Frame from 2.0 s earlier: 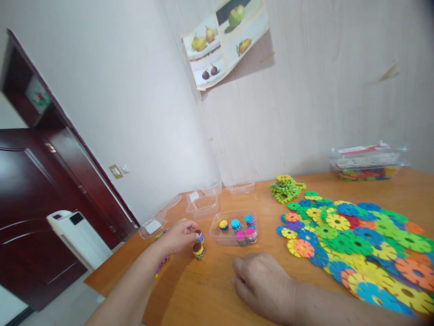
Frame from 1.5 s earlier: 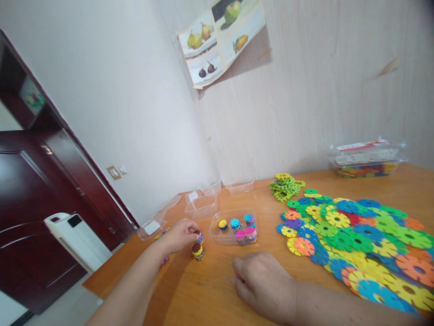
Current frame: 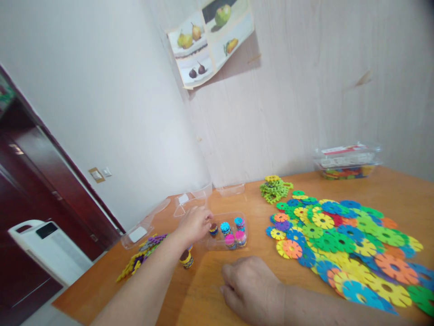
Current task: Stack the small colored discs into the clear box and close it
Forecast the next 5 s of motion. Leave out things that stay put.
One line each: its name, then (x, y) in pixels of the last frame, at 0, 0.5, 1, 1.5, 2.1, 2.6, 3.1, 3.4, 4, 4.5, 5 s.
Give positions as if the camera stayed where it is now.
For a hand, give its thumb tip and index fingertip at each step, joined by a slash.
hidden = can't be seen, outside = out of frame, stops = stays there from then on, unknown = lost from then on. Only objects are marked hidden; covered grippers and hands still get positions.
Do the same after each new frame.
small dark blue disc: hidden (195, 239) (192, 231) (190, 224) (213, 224) (213, 226) (213, 226) (213, 226) (213, 226) (213, 226) hidden
small yellow disc: (185, 241) (185, 241) (185, 241) (185, 241) (185, 241) (185, 241) (185, 241) (185, 241) (185, 240) (197, 219) (211, 233)
left hand: (208, 224)/(211, 221) (194, 236)/(195, 236) (195, 243)/(192, 240) (192, 223)/(191, 222) (213, 220)/(213, 221) (213, 218)/(212, 212) (213, 223)/(214, 214) (202, 216)/(203, 211) (187, 245)/(189, 241) (198, 224)/(201, 218) (209, 225)/(211, 221)

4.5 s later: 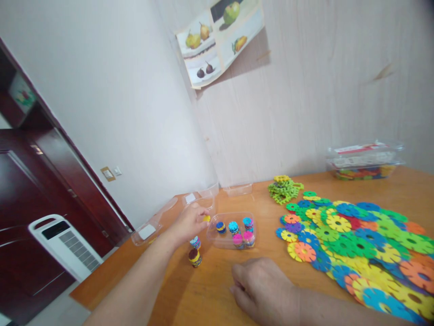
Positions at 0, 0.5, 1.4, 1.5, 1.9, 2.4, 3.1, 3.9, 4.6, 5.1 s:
small yellow disc: (207, 218) (222, 233) (222, 233) (222, 233) (222, 233) (222, 233) (222, 233) hidden hidden hidden
small white disc: (194, 240) (194, 240) (194, 240) (194, 240) (194, 240) (194, 239) (214, 225) (222, 231) (222, 231) hidden
small light blue disc: hidden hidden hidden hidden hidden hidden hidden (196, 243) (206, 224) (219, 228)
left hand: (207, 223)/(209, 218) (217, 224)/(219, 220) (228, 252)/(233, 254) (228, 253)/(233, 255) (194, 242)/(197, 241) (195, 245)/(196, 242) (214, 230)/(217, 224) (196, 238)/(198, 233) (206, 229)/(207, 225) (218, 231)/(220, 228)
right hand: (239, 290)/(244, 293) (237, 289)/(243, 291) (237, 295)/(241, 294) (237, 296)/(242, 296) (240, 302)/(245, 305) stops

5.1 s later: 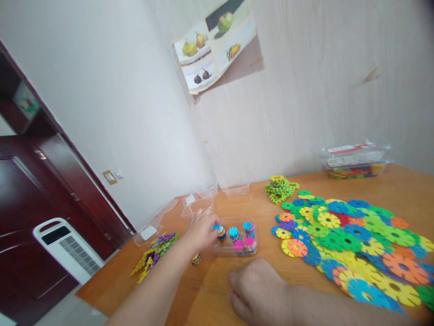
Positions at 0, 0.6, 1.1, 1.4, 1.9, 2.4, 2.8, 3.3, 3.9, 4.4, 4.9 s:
small dark blue disc: hidden hidden (196, 242) (195, 239) (207, 223) (220, 228) (220, 228) (220, 228) hidden hidden hidden
small light blue disc: hidden hidden hidden hidden hidden hidden (197, 242) (205, 221) (222, 227) stops
left hand: (217, 230)/(219, 227) (214, 232)/(220, 232) (197, 239)/(197, 236) (196, 244)/(196, 240) (208, 228)/(209, 223) (211, 225)/(215, 218) (198, 241)/(199, 237) (208, 225)/(209, 222) (221, 224)/(223, 220) (221, 228)/(222, 215) (196, 241)/(197, 234)

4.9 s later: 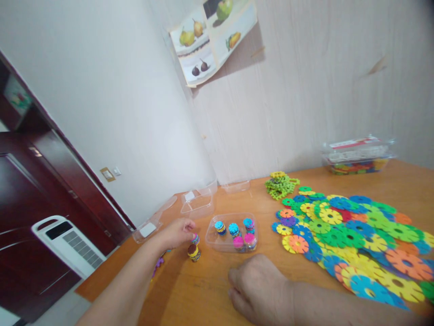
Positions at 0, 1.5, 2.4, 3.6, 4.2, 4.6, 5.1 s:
small pink disc: hidden hidden (194, 237) (214, 219) (219, 223) stops
left hand: (195, 238)/(196, 231) (208, 221)/(211, 217) (206, 220)/(206, 214) (214, 224)/(216, 219) (215, 223)/(221, 222) (211, 220)/(217, 221) (198, 240)/(196, 234)

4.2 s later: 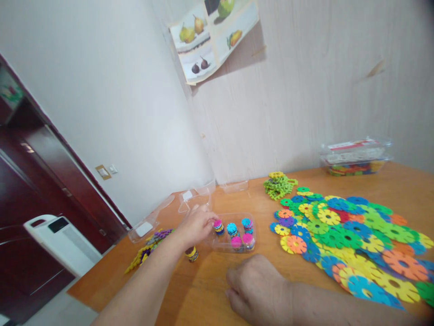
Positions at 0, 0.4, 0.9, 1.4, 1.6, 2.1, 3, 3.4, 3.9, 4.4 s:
small light blue disc: hidden hidden (193, 238) (192, 222) (209, 219) (217, 223) stops
left hand: (213, 223)/(219, 222) (209, 220)/(215, 220) (196, 240)/(194, 234) (194, 226)/(194, 223) (210, 223)/(210, 219) (217, 227)/(219, 218) (184, 251)/(183, 245) (180, 263)/(181, 260) (177, 261)/(180, 261) (177, 265)/(181, 266)
right hand: (233, 294)/(239, 295) (232, 294)/(239, 296) (233, 294)/(240, 295) (233, 294)/(239, 297) (233, 295)/(239, 296) (232, 294)/(239, 296) (233, 294)/(241, 296) (234, 293)/(244, 294) (237, 252)/(241, 255) (194, 235)/(193, 229)

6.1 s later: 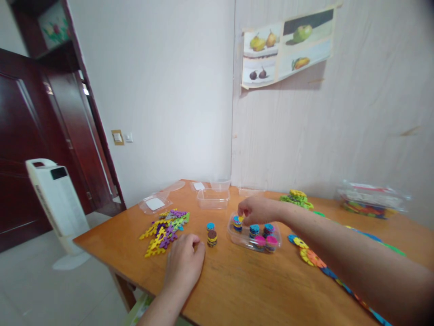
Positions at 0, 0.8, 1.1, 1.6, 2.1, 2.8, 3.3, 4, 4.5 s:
small yellow disc: (241, 218) (236, 238) (236, 238) (236, 238) (236, 238) hidden hidden hidden hidden
small light blue disc: (210, 225) (210, 225) (210, 225) (209, 226) (231, 223) (235, 239) stops
right hand: (246, 225)/(241, 217) (222, 219)/(218, 214) (213, 233)/(210, 223) (211, 232)/(210, 224) (235, 228)/(231, 220) (241, 226)/(236, 225) (235, 230)/(235, 231) (229, 217)/(224, 214) (214, 233)/(210, 224)

